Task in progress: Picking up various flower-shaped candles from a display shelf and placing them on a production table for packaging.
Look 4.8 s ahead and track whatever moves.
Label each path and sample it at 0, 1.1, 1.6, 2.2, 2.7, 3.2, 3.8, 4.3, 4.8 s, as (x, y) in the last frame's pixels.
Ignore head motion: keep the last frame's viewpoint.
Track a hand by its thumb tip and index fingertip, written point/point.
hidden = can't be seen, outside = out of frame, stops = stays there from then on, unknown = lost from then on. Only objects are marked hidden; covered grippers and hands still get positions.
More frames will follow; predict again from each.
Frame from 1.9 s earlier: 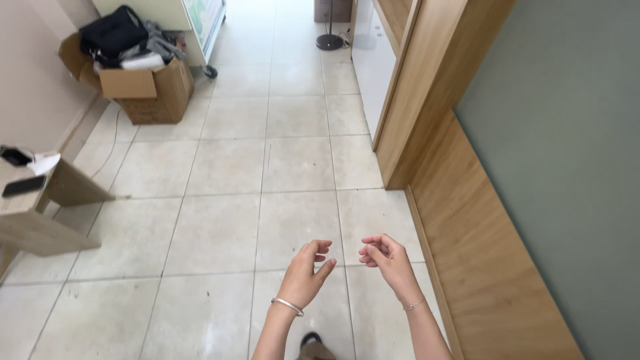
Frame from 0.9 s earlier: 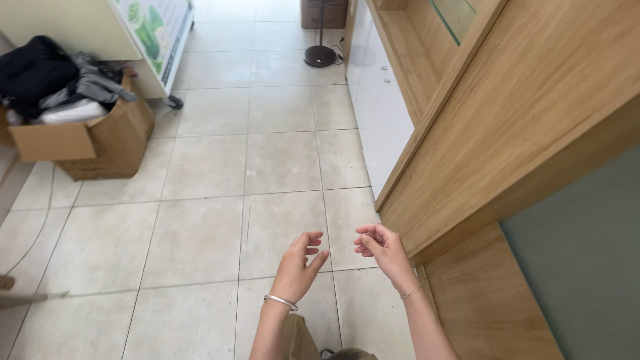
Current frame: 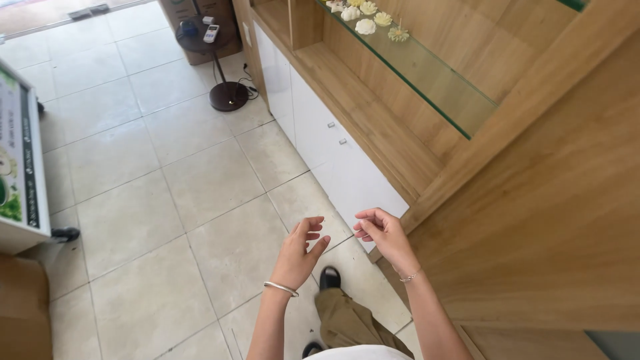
white rose-shaped candle with yellow center: (365, 27) (365, 27) (369, 26) (361, 31) (376, 84) (358, 192) outside outside outside
left hand: (328, 238)/(321, 221) (353, 32)/(352, 16) (368, 35)/(375, 10) (354, 43)/(371, 7) (353, 81)/(391, 58) (331, 175)/(390, 196) outside outside outside
right hand: (363, 220)/(357, 219) (360, 63)/(360, 59) (359, 52)/(361, 50) (367, 57)/(368, 46) (373, 103)/(385, 92) (353, 223)/(366, 197) outside outside outside

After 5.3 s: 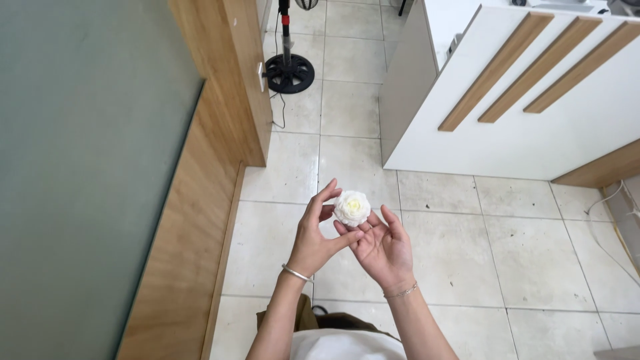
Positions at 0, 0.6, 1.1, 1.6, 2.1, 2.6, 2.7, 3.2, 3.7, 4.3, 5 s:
white rose-shaped candle with yellow center: (352, 208) (353, 49) outside outside outside outside outside outside outside outside outside
left hand: (361, 236)/(334, 181) (360, 67)/(347, 45) outside outside outside outside outside outside outside outside outside
right hand: (385, 209)/(354, 202) (378, 59)/(356, 53) outside outside outside outside outside outside outside outside outside

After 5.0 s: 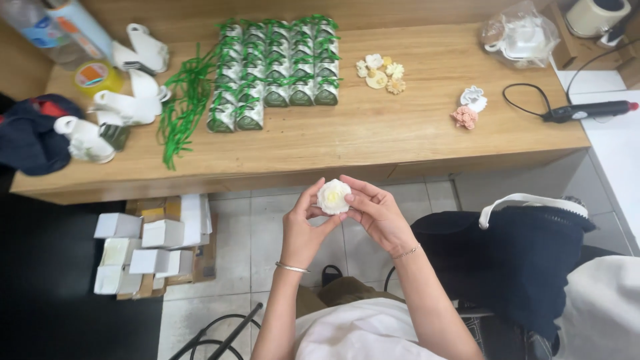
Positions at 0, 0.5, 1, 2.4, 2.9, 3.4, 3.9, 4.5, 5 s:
white rose-shaped candle with yellow center: (334, 197) (360, 119) (395, 87) (376, 92) (377, 93) (377, 93) hidden hidden hidden
left hand: (344, 216)/(323, 179) (359, 142)/(355, 107) (332, 113)/(333, 100) (352, 106)/(345, 103) (349, 116)/(340, 113) (274, 188)/(260, 187) outside outside outside
right hand: (352, 195)/(342, 179) (375, 130)/(373, 125) (407, 95)/(407, 95) (381, 97)/(384, 101) (387, 102)/(386, 104) (281, 115)/(278, 117) (207, 309)/(205, 313) outside outside

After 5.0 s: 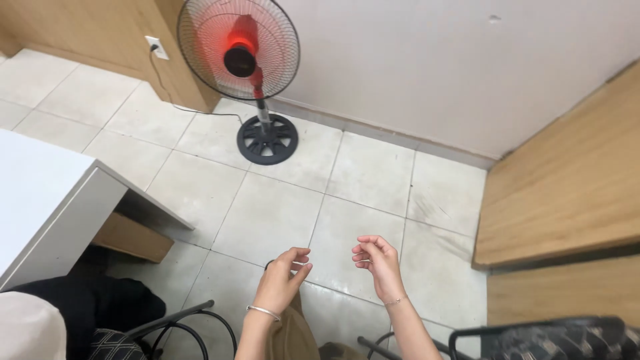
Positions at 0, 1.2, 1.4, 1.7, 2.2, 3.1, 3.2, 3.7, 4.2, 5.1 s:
left hand: (309, 265)/(308, 253) (124, 58)/(121, 58) (101, 45)/(95, 44) (52, 33)/(45, 33) outside outside outside outside outside outside
right hand: (364, 243)/(360, 241) (159, 47)/(156, 49) (133, 30)/(129, 33) (93, 18)/(90, 21) outside outside outside outside outside outside

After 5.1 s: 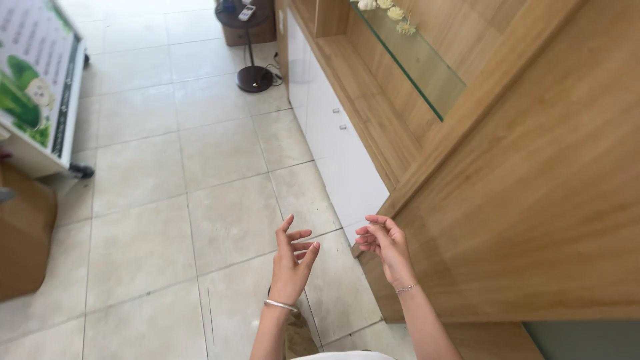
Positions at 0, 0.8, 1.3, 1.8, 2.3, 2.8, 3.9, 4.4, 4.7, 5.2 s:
green daisy-shaped candle: (405, 28) (405, 28) (405, 28) (409, 27) outside (370, 25) (318, 250) outside outside outside
left hand: (316, 244)/(290, 216) (300, 80)/(299, 73) (342, 27)/(344, 21) (357, 22)/(363, 18) (371, 3)/(381, 19) (365, 24)/(372, 35) (324, 223)/(339, 255) outside outside outside
right hand: (372, 225)/(366, 220) (374, 83)/(374, 79) (390, 22)/(408, 16) (398, 29)/(417, 22) (374, 4)/outside (368, 17)/(375, 13) (280, 261)/(313, 265) outside outside outside

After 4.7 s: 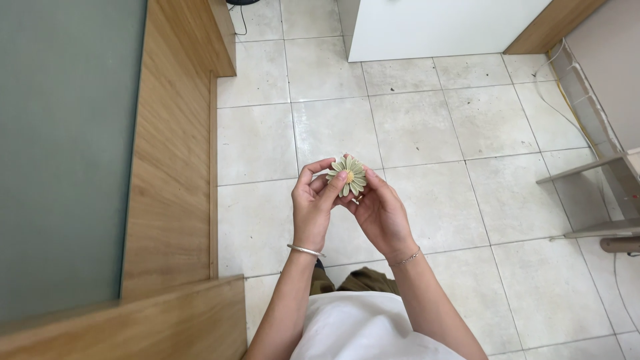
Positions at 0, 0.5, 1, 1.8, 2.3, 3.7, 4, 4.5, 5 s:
green daisy-shaped candle: (347, 176) (322, 55) outside outside outside outside outside outside outside
left hand: (341, 174)/(335, 161) (317, 50)/(312, 48) outside outside outside outside outside outside outside
right hand: (372, 171)/(349, 162) (341, 47)/(324, 46) outside outside outside outside outside outside outside

